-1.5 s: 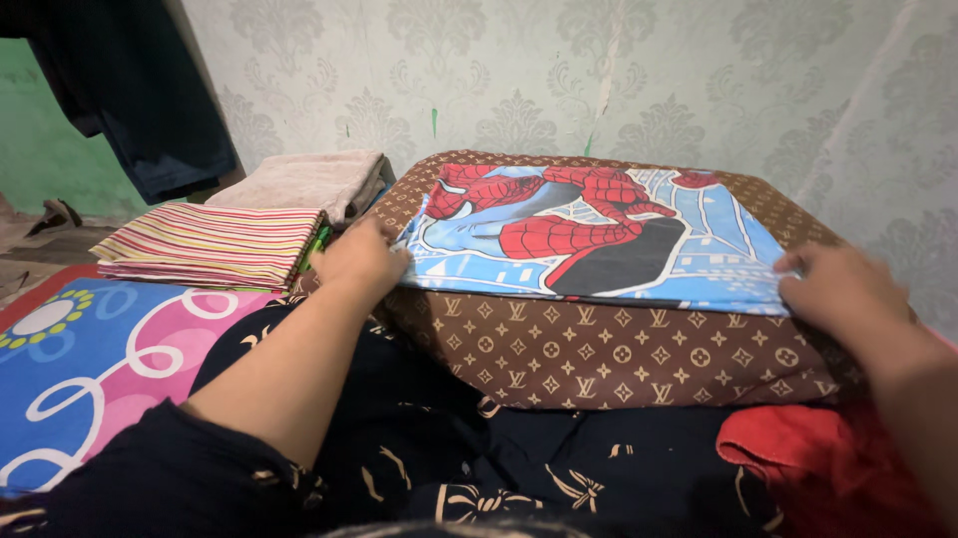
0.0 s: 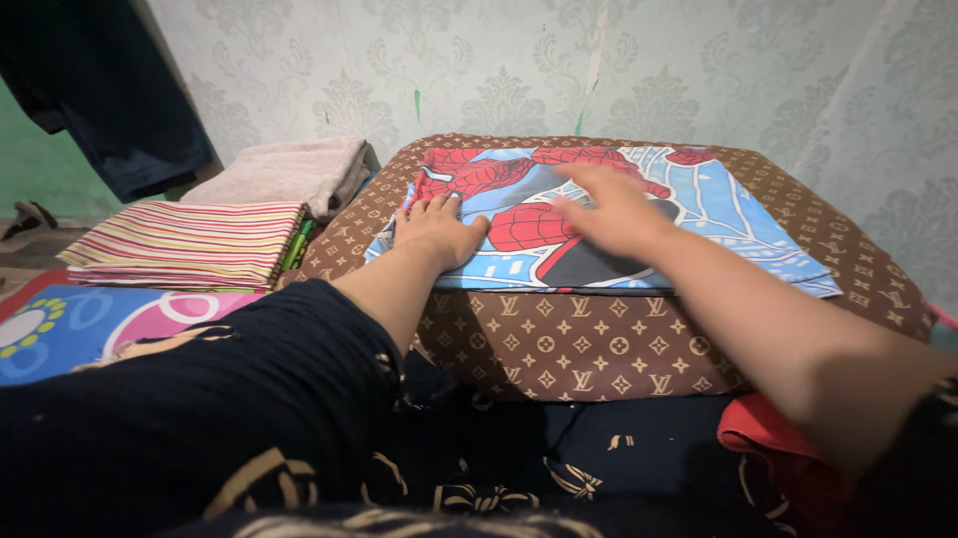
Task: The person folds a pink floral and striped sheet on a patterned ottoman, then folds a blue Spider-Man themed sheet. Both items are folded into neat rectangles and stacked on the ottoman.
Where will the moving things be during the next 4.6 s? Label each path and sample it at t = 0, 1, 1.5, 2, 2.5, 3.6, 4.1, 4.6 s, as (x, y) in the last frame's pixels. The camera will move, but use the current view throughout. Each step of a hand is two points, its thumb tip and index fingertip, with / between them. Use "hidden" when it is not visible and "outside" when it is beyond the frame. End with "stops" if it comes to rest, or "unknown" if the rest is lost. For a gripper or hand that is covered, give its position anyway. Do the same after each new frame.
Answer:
right hand: (560, 206)/(564, 175) (696, 223)/(712, 203) (648, 210)/(656, 191) (575, 191)/(574, 170) (569, 155)/(572, 140) (689, 187)/(710, 171) (725, 232)/(752, 210) (761, 276)/(808, 266)

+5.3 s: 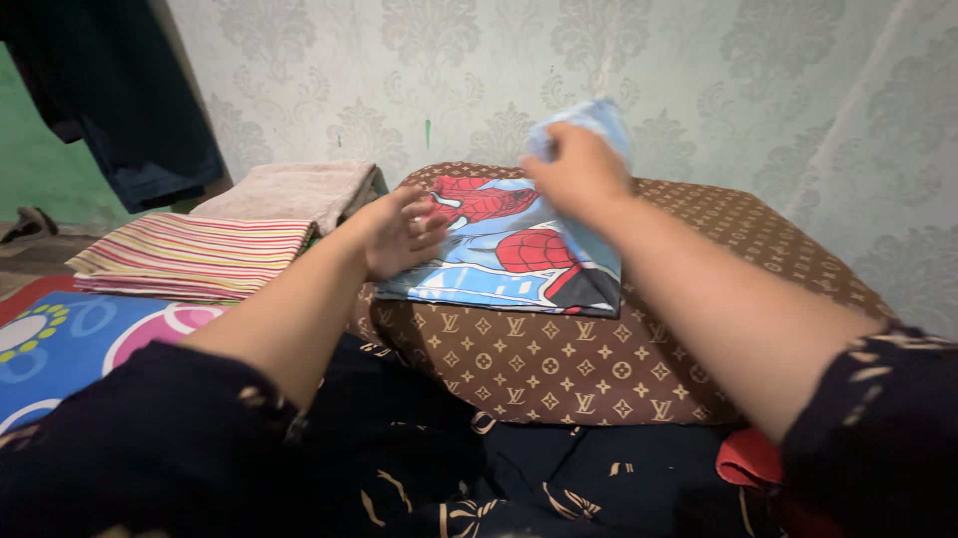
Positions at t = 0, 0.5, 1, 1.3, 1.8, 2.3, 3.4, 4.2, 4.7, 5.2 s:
blue Spider-Man sheet: (536, 227) (523, 226) (503, 224) (500, 224) (494, 236) (540, 239) stops
left hand: (418, 191)/(436, 209) (465, 198)/(476, 208) (441, 209)/(444, 186) (436, 213)/(430, 187) (419, 239)/(398, 245) (486, 257)/(480, 266) (473, 259)/(450, 237) (515, 230)/(484, 209) (513, 227)/(486, 203) (512, 216)/(481, 191)
right hand: (529, 164)/(547, 151) (446, 260)/(463, 253) (423, 270)/(435, 261) (484, 280)/(490, 255) (573, 300)/(568, 243) (689, 277)/(676, 268) (685, 286)/(675, 286) (573, 241)/(592, 227) (517, 213)/(517, 199) (526, 195)/(535, 182)

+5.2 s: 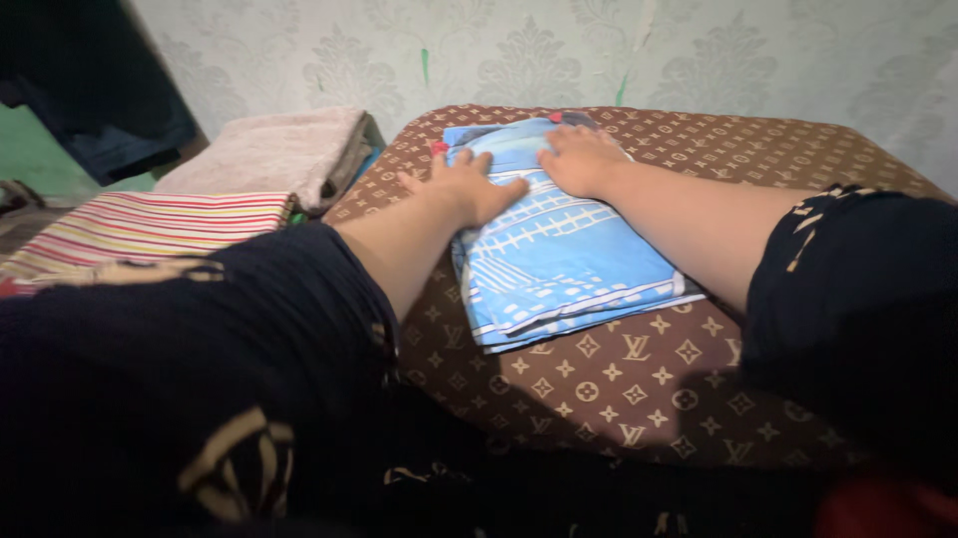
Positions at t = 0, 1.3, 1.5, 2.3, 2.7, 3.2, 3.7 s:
blue Spider-Man sheet: (551, 224) (551, 224) (551, 224) (559, 235) (575, 248) (581, 242) (585, 265)
left hand: (524, 188)/(484, 154) (466, 199)/(485, 179) (486, 231)/(500, 218) (467, 331)/(500, 256) (469, 308)/(503, 290) (476, 294)/(501, 274) (439, 265)/(458, 285)
right hand: (540, 154)/(550, 134) (478, 286)/(472, 244) (513, 277)/(510, 232) (704, 272)/(679, 265) (739, 295)/(707, 283) (698, 262)/(661, 227) (723, 268)/(698, 258)

